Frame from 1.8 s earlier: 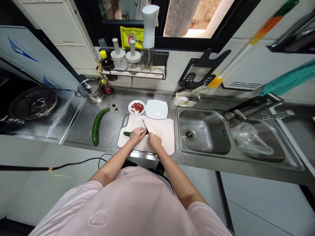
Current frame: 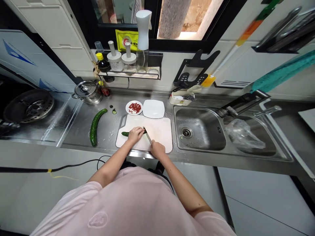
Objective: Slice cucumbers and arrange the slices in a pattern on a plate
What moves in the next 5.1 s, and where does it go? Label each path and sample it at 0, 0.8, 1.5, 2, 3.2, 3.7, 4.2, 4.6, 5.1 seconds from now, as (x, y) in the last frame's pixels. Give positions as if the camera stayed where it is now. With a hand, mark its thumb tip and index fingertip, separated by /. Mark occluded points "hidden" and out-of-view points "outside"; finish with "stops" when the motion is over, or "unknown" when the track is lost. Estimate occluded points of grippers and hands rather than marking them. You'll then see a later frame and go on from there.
kitchen knife: (149, 137) (148, 136) (148, 131) (151, 131) (157, 132) (157, 132) (156, 132) (155, 131) (151, 130)
round cucumber slice: hidden hidden hidden (148, 126) (130, 119) stops
left hand: (144, 132)/(145, 131) (144, 131)/(145, 131) (144, 131)/(145, 130) (138, 124)/(138, 121) (131, 119)/(129, 119) (129, 118)/(129, 116) (129, 117)/(129, 117) (132, 122)/(133, 121) (142, 131)/(143, 129)
right hand: (153, 146)/(153, 144) (153, 144)/(152, 143) (153, 138)/(153, 138) (156, 139)/(157, 135) (163, 141)/(164, 135) (164, 142)/(164, 136) (164, 142)/(163, 136) (161, 140)/(160, 137) (154, 138)/(155, 139)

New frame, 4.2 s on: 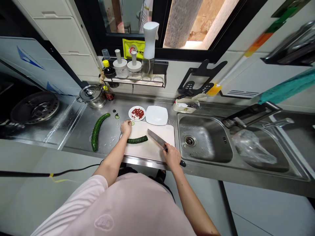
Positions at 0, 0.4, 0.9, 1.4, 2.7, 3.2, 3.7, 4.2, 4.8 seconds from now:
kitchen knife: (158, 140) (157, 139) (153, 137) (151, 139) (148, 139) (151, 144) (148, 140) (146, 137) (146, 137)
left hand: (131, 123)/(131, 122) (134, 128)/(135, 127) (144, 138)/(144, 136) stops
right hand: (166, 151)/(165, 145) (163, 149)/(162, 145) (156, 146)/(157, 147) (156, 147)/(156, 148) (153, 148)/(153, 148) (156, 152)/(155, 152) (154, 149)/(152, 149) (151, 146)/(151, 146) (151, 145)/(150, 145)

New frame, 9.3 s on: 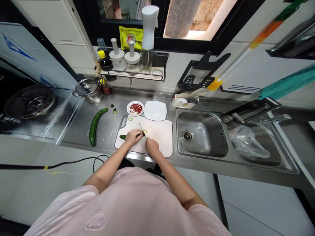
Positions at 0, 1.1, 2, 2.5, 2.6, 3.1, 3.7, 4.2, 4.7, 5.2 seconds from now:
kitchen knife: (144, 133) (158, 137) (156, 137) (157, 137) (156, 137) (152, 135) (146, 135) (147, 136) (148, 139) (145, 134)
thin cucumber sliver: (145, 132) hidden (115, 112) stops
left hand: (142, 135)/(143, 134) (145, 130)/(146, 130) (114, 114)/(114, 113) (114, 114)/(113, 113) (114, 114)/(112, 112) (136, 127)/(136, 126) (142, 135)/(143, 134) stops
right hand: (149, 142)/(148, 142) (160, 146)/(160, 147) (158, 145)/(158, 146) (159, 146)/(159, 148) (159, 146)/(159, 148) (155, 144)/(155, 146) (151, 144)/(151, 145) (151, 146)/(151, 146) (152, 148)/(152, 148) (150, 143)/(150, 143)

